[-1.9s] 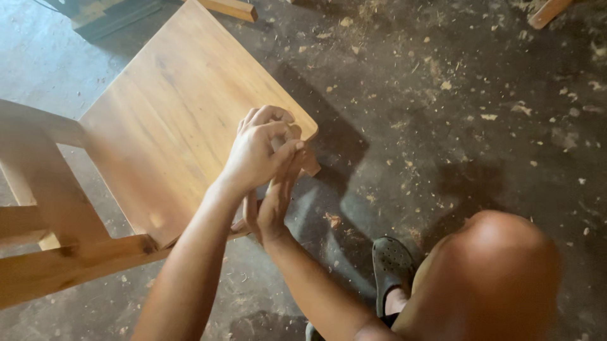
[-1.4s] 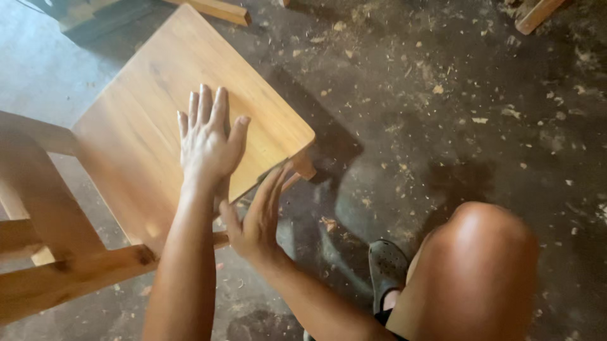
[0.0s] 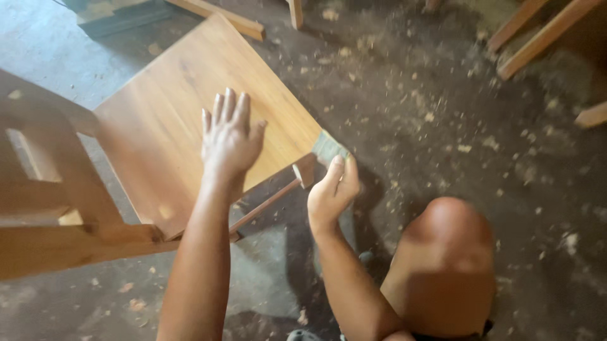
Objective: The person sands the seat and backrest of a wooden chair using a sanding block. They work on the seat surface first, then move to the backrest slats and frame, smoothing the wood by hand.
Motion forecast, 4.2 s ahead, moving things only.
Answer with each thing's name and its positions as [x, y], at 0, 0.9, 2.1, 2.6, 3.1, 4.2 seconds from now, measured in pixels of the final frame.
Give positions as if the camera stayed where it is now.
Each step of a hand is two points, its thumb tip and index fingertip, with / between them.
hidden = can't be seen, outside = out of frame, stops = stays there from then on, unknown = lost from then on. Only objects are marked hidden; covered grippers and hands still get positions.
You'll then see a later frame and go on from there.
small gray-green sandpaper piece: [329, 149] [281, 146] [274, 90] [276, 94] [271, 94] [246, 112]
left hand: [263, 122]/[242, 92] [186, 125]/[147, 116] [225, 120]/[186, 117] [230, 125]/[193, 124] [234, 126]/[195, 125] [231, 131]/[202, 125]
right hand: [338, 158]/[334, 150] [268, 201]/[274, 141] [259, 132]/[267, 82] [265, 137]/[269, 90] [262, 134]/[263, 87] [251, 137]/[237, 105]

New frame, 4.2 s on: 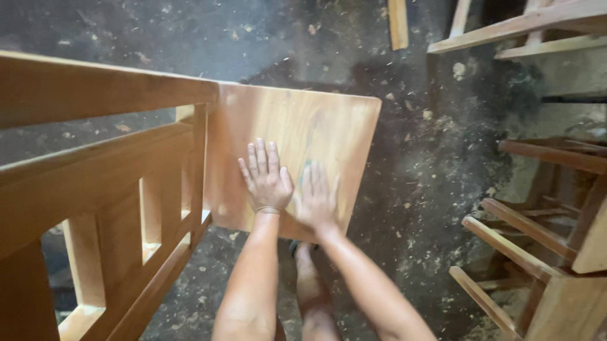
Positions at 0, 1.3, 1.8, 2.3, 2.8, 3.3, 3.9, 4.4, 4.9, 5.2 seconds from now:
small gray-green sandpaper piece: [309, 172] [324, 132] [347, 119] [331, 137] [315, 156] [310, 155] [321, 107] [323, 93] [323, 82] [293, 196]
left hand: [285, 169]/[270, 142] [284, 170]/[270, 144] [287, 169]/[274, 142] [287, 169]/[275, 143] [287, 163]/[273, 138] [287, 164]/[273, 138] [290, 164]/[277, 138] [288, 163]/[275, 138] [291, 159]/[278, 132] [257, 166]/[236, 142]
right hand: [294, 190]/[309, 164] [299, 163]/[326, 133] [311, 139]/[346, 113] [299, 160]/[330, 133] [293, 178]/[316, 147] [294, 174]/[311, 147] [301, 131]/[325, 102] [302, 127]/[326, 96] [302, 119]/[326, 89] [276, 219]/[294, 189]

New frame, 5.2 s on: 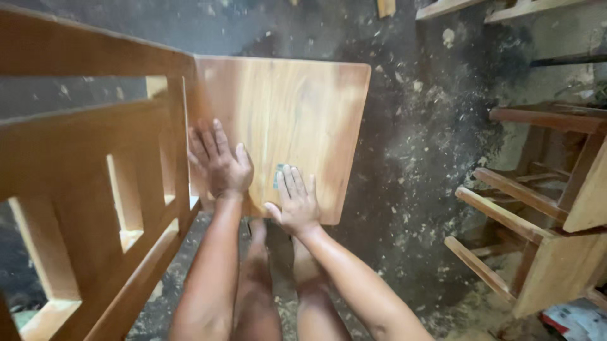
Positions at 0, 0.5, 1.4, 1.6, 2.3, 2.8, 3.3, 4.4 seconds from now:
small gray-green sandpaper piece: [282, 176] [277, 171] [270, 95] [266, 113] [263, 84] [258, 88] [249, 103] [210, 158]
left hand: [241, 148]/[215, 123] [239, 144]/[213, 119] [237, 142]/[213, 118] [236, 140]/[211, 116] [237, 143]/[212, 119] [233, 143]/[209, 120] [277, 131]/[257, 96] [248, 173]/[213, 143]
right hand: [266, 202]/[282, 169] [257, 197]/[275, 163] [248, 132]/[269, 89] [247, 140]/[263, 99] [242, 116]/[262, 75] [266, 120]/[283, 84] [289, 104]/[306, 70] [291, 102]/[307, 69]

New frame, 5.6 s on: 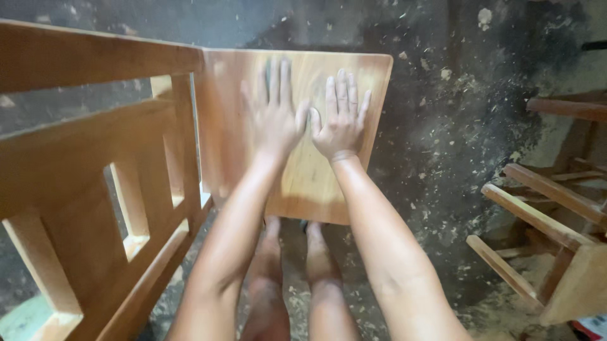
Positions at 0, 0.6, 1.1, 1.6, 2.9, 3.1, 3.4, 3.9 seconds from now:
small gray-green sandpaper piece: [275, 73] [274, 122] [276, 160] [273, 184] [277, 65] [277, 175] [273, 95] [281, 161]
left hand: [307, 106]/[282, 72] [302, 150]/[280, 116] [302, 184]/[283, 151] [301, 207]/[281, 175] [311, 102]/[284, 64] [306, 186]/[283, 156] [297, 118]/[278, 88] [287, 171]/[271, 142]
right hand: [313, 112]/[332, 80] [320, 111]/[333, 79] [323, 109]/[336, 78] [322, 112]/[334, 82] [319, 107]/[332, 81] [320, 112]/[332, 83] [318, 114]/[332, 87] [314, 158]/[327, 131]

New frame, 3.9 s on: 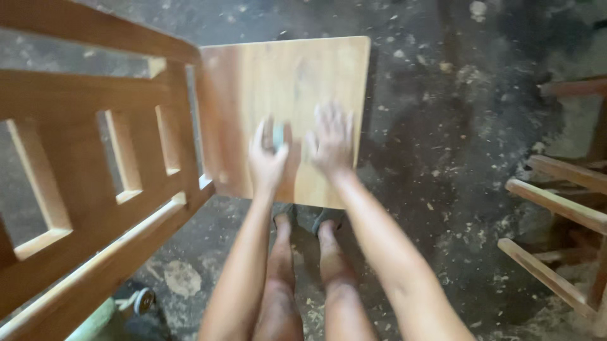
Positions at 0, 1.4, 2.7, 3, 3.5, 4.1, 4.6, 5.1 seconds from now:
wooden chair with slatted backrest: [209, 128] [77, 321] hidden outside outside outside hidden hidden
small gray-green sandpaper piece: [279, 136] [371, 336] outside outside outside outside hidden hidden
left hand: [284, 144]/[268, 118] outside outside outside outside outside unknown
right hand: [309, 134]/[320, 108] [378, 329]/[370, 317] outside outside outside outside/[61, 308] unknown

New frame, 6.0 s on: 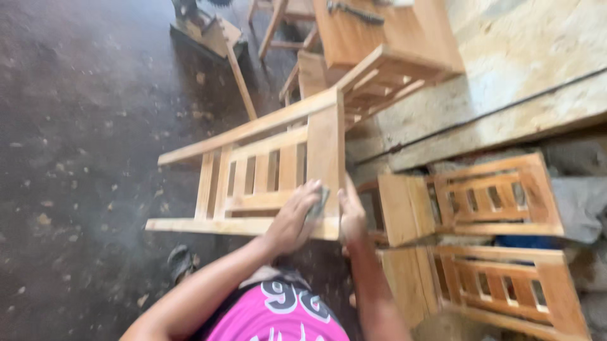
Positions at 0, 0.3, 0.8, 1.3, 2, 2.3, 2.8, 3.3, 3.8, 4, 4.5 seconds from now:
wooden chair with slatted backrest: [261, 175] [260, 176] [255, 179] [247, 187] [248, 188] [246, 186] [246, 193] [248, 189] [252, 185] [255, 191] [258, 188]
small gray-green sandpaper piece: [318, 200] [320, 203] [320, 182] [315, 172] [313, 165] [316, 184] [311, 173] [320, 156] [324, 137] [319, 187] [333, 167]
left hand: [317, 219]/[317, 196] [325, 239]/[321, 197] [338, 214]/[318, 168] [332, 193]/[315, 157] [330, 197]/[314, 159] [336, 225]/[319, 179] [323, 199]/[316, 165] [337, 195]/[322, 155] [342, 168]/[327, 137] [342, 221]/[323, 179] [354, 200]/[340, 158]
right hand: [345, 189]/[340, 173] [352, 180]/[339, 168] [343, 182]/[331, 171] [352, 187]/[330, 175] [345, 186]/[332, 185] [350, 186]/[332, 177] [328, 200]/[325, 182] [340, 178]/[323, 173] [341, 173]/[332, 172] [344, 176]/[331, 176] [341, 192]/[346, 176]

